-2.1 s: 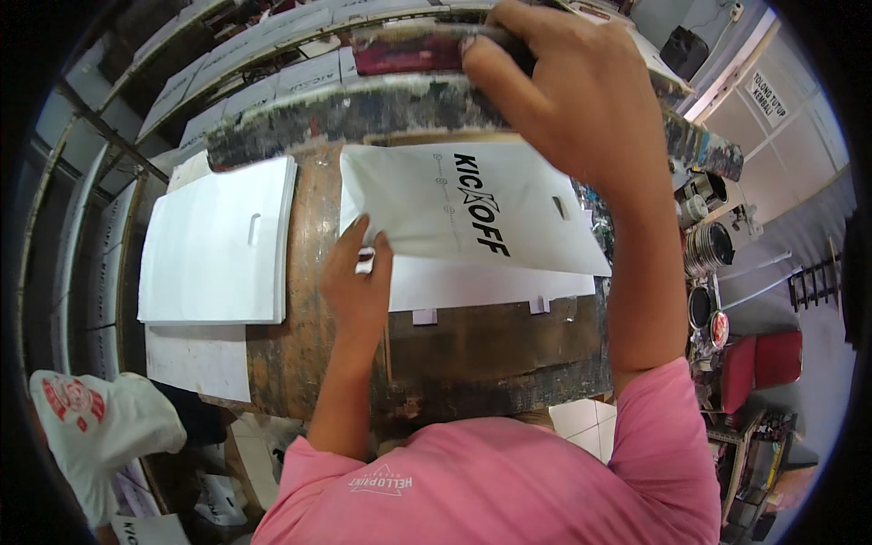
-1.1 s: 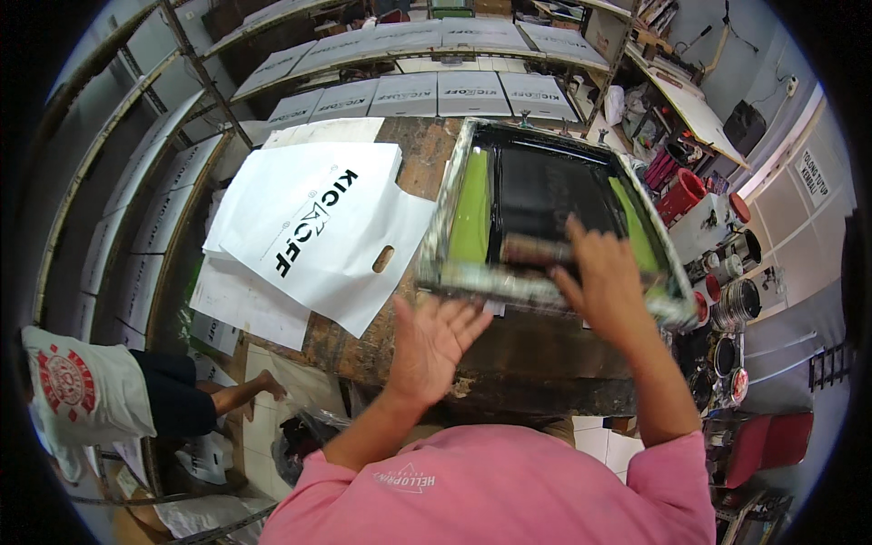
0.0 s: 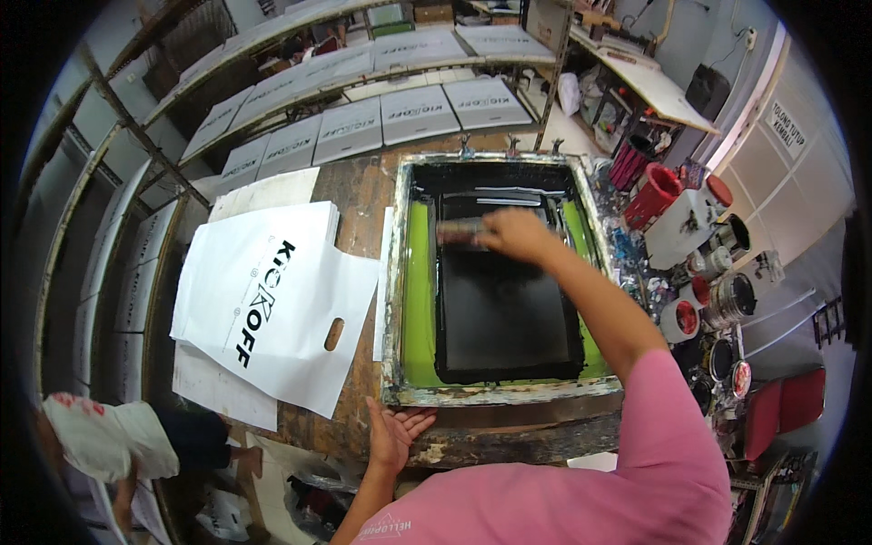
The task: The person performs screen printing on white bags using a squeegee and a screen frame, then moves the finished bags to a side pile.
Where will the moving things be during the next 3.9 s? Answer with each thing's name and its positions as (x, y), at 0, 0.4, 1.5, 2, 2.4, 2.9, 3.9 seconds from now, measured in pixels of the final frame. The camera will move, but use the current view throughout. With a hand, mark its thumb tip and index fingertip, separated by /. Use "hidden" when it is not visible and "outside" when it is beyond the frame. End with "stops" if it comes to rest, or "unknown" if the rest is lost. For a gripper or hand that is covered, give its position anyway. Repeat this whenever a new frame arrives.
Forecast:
paint-stained screen printing frame: (499, 270) (510, 275) (515, 191) (521, 220) (522, 230) (504, 273) (503, 279)
wooden squeegee: (496, 236) (521, 372) (528, 163) (548, 206) (560, 210) (516, 235) (516, 367)
white KICKOFF bag: hidden hidden (509, 288) (342, 325) (281, 331) stops
left hand: (364, 397)/(404, 399) (370, 396)/(413, 388) (411, 309)/(394, 282) (229, 331)/(212, 301) (286, 309)/(268, 279) (373, 388)/(421, 390) (370, 389)/(420, 387)
right hand: (478, 248)/(491, 236) (502, 382)/(512, 360) (515, 176)/(566, 169) (524, 215)/(562, 203) (523, 230)/(558, 162) (507, 248)/(498, 228) (495, 380)/(502, 357)

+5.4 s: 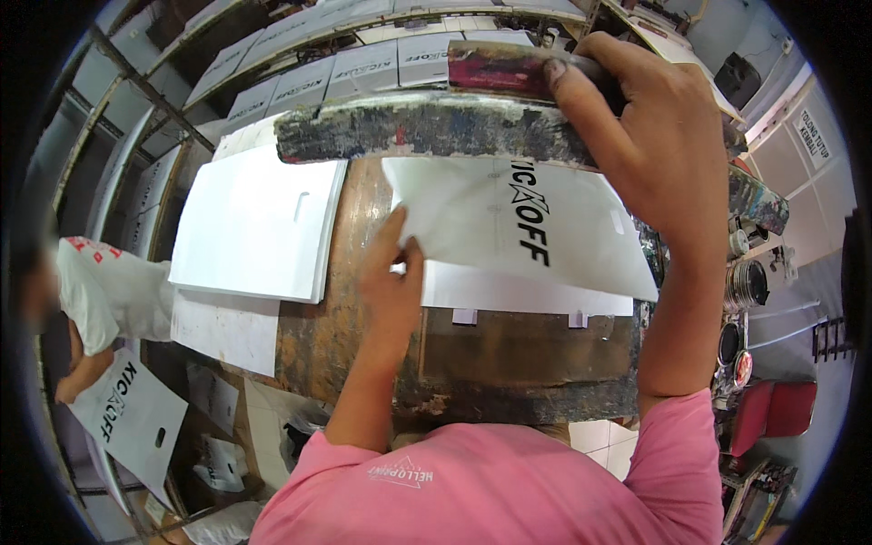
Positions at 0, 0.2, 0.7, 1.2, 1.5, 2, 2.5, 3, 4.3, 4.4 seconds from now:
paint-stained screen printing frame: (518, 123) (525, 106) (536, 149) (522, 224) (516, 226) (518, 220) (528, 224) (561, 167) (550, 158) (541, 157)
wooden squeegee: (545, 74) (556, 56) (566, 110) (527, 330) (523, 274) (522, 150) (541, 324) (576, 135) (583, 127) (576, 124)
white KICKOFF bag: (525, 225) (446, 236) (282, 227) stops
white KICKOFF bag: (518, 292) (518, 292) (518, 292) hidden hidden hidden hidden (515, 253) (334, 239) (312, 240)
left hand: (406, 241)/(392, 208) (303, 252)/(287, 221) (215, 239)/(193, 220) (363, 332)/(419, 334) (367, 343)/(403, 354) (366, 340)/(408, 344) (372, 340)/(415, 333) (459, 320)/(424, 276) (225, 265)/(215, 244) (217, 265)/(205, 247)
right hand: (553, 68)/(581, 55) (566, 68)/(597, 68) (562, 115)/(593, 76) (506, 344)/(516, 321) (501, 289)/(508, 264) (493, 158)/(507, 150) (517, 335)/(531, 307) (565, 132)/(601, 129) (560, 123)/(614, 132) (559, 124)/(610, 124)

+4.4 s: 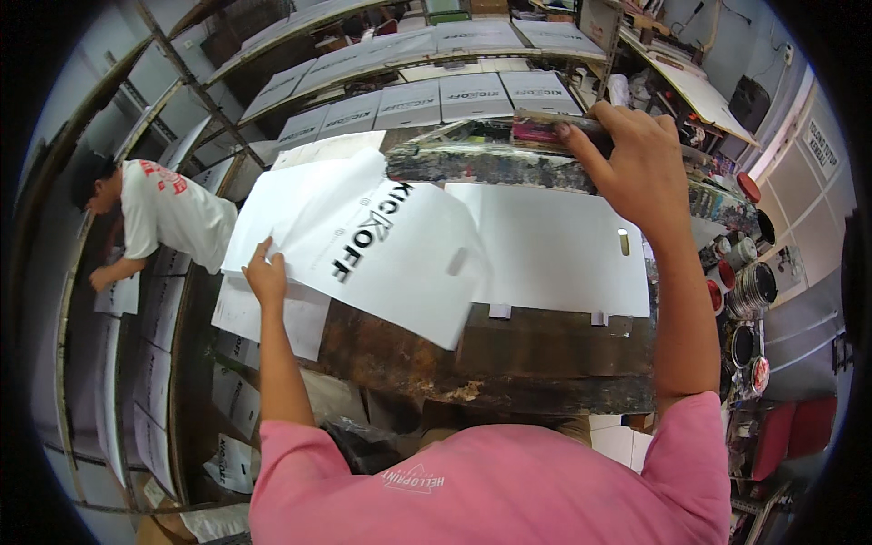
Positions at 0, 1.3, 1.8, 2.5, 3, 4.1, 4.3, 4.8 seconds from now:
paint-stained screen printing frame: (561, 157) (547, 244) (556, 238) (574, 163) (567, 111) (570, 161) (555, 215) (552, 242)
wooden squeegee: (583, 134) (547, 208) (554, 308) (571, 158) (565, 82) (583, 145) (570, 277) (551, 283)
white KICKOFF bag: (371, 245) (343, 240) (343, 240) (343, 240) (343, 240) hidden hidden hidden
white KICKOFF bag: (552, 252) hidden hidden (540, 263) (550, 234) (339, 227) stops
left hand: (282, 253)/(272, 237) (413, 328)/(448, 350) (417, 319)/(461, 332) (497, 318)/(461, 279) (484, 251)/(483, 231) (361, 242)/(362, 221) (396, 306)/(456, 296) (412, 335)/(449, 353)
right hand: (570, 132)/(608, 134) (526, 217)/(535, 203) (533, 318)/(547, 300) (563, 157)/(584, 150) (568, 87)/(591, 91) (575, 155)/(597, 110) (548, 290)/(562, 243) (530, 297)/(536, 272)

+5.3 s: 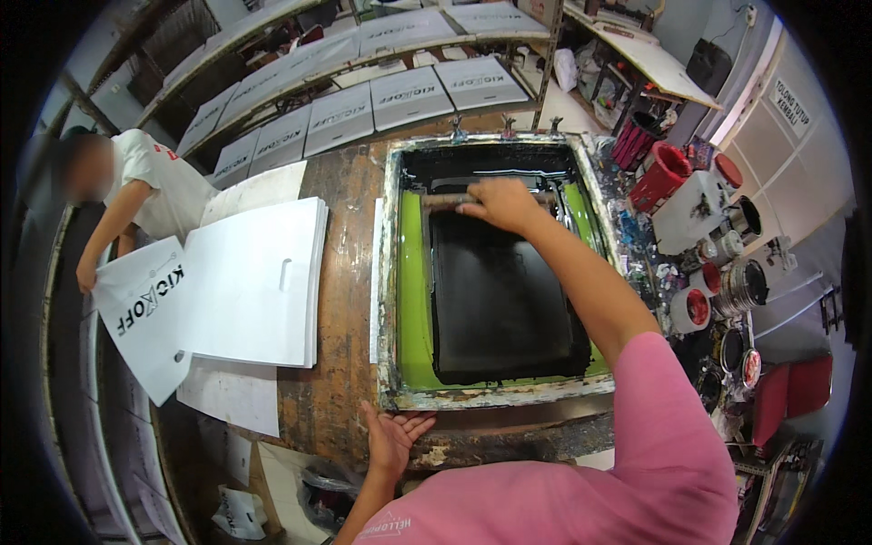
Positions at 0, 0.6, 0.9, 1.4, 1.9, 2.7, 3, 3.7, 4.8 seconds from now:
paint-stained screen printing frame: (497, 266) (510, 275) (507, 257) (462, 193) (471, 162) (497, 278) (500, 267) (500, 275) (497, 237)
wooden squeegee: (488, 202) (525, 364) (523, 245) (488, 119) (496, 92) (531, 343) (500, 201) (506, 285) (487, 191)
white KICKOFF bag: (482, 358) (482, 358) (482, 358) (483, 293) (430, 296) (239, 326) stops
white KICKOFF bag: hidden hidden hidden hidden (583, 327) hidden hidden hidden (495, 291)
left hand: (360, 402)/(402, 399) (342, 406)/(393, 380) (431, 362)/(385, 315) (454, 360)/(409, 323) (308, 326)/(285, 292) (341, 408)/(398, 383) (364, 392)/(413, 395) (365, 393)/(410, 393) (451, 378)/(406, 340)
right hand: (462, 215)/(480, 205) (503, 377)/(515, 348) (501, 263)/(541, 230) (486, 124)/(546, 96) (487, 103)/(543, 94) (531, 352)/(522, 326) (496, 210)/(487, 194) (487, 299)/(490, 275) (497, 201)/(538, 178)

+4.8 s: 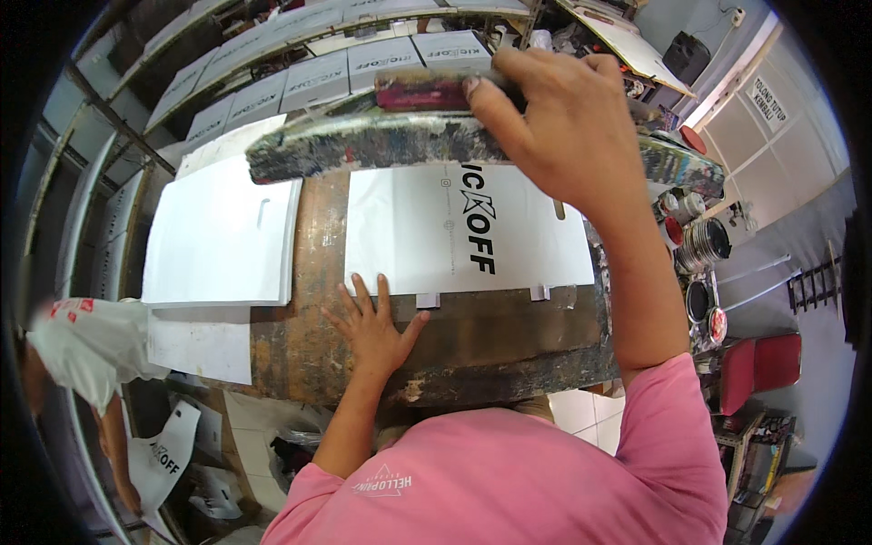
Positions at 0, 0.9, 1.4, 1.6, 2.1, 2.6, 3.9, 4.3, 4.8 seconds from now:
paint-stained screen printing frame: (477, 129) (449, 105) (449, 188) (470, 203) (468, 213) (472, 205) (438, 84) (452, 83) (488, 113)
wooden squeegee: (470, 93) (471, 64) (476, 208) (486, 288) (469, 213) (479, 204) (484, 31) (470, 33) (499, 74)
white KICKOFF bag: (466, 229) (317, 252) (254, 263) (254, 263) (254, 263) (254, 263) (254, 263) (254, 263) hidden
white KICKOFF bag: hidden (479, 211) (479, 211) hidden hidden hidden (456, 213) (424, 219) (252, 239)
left hand: (424, 311)/(380, 274) (215, 290)/(189, 270) (315, 326)/(348, 261) (336, 326)/(382, 316) (338, 339)/(374, 343) (338, 328)/(370, 327) (418, 265)/(381, 233) (306, 256)/(285, 223) (164, 271)/(142, 253)
right hand: (479, 95)/(511, 89) (489, 63)/(516, 54) (476, 222)/(501, 160) (475, 303)/(489, 281) (452, 229)/(459, 208) (450, 212)/(467, 201) (493, 28)/(529, 42) (484, 22)/(519, 25) (478, 69)/(516, 31)

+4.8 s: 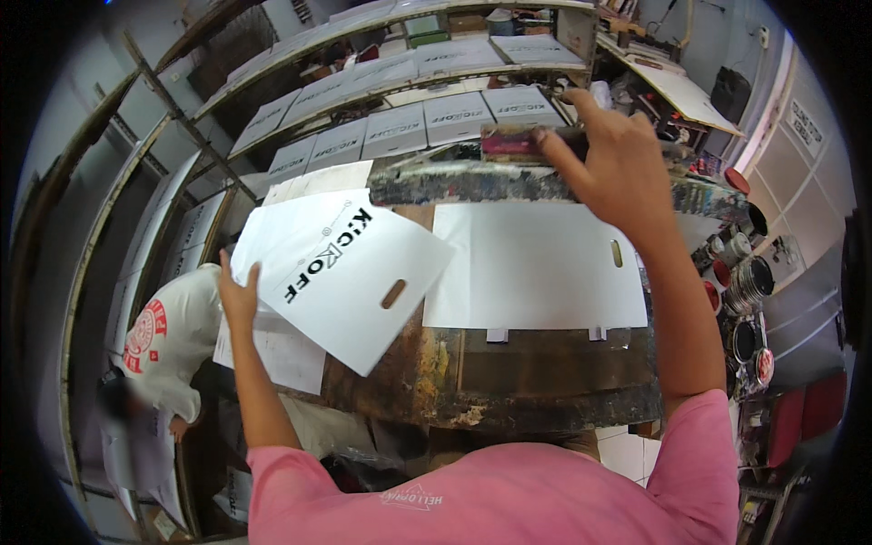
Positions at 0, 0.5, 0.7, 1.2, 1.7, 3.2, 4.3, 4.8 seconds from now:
paint-stained screen printing frame: (552, 174) (544, 253) (537, 254) (537, 262) (545, 259) (547, 162) (540, 254) (536, 259)
wooden squeegee: (559, 143) (551, 262) (536, 189) (541, 246) (551, 324) (542, 127) (549, 344) (535, 227)
white KICKOFF bag: (534, 266) hidden hidden hidden hidden (472, 276) (331, 302) (331, 302)
left hand: (252, 283)/(232, 263) (414, 351)/(456, 364) (410, 348)/(451, 368) (411, 351)/(452, 365) (415, 346)/(458, 355) (358, 295)/(346, 267) (415, 350)/(462, 361) (416, 363)/(453, 381)
right hand: (543, 141)/(569, 106) (549, 269)/(543, 253) (527, 195)/(523, 183) (525, 256)/(529, 237) (532, 336)/(546, 318) (541, 133)/(574, 126) (532, 359)/(541, 342) (519, 240)/(528, 227)

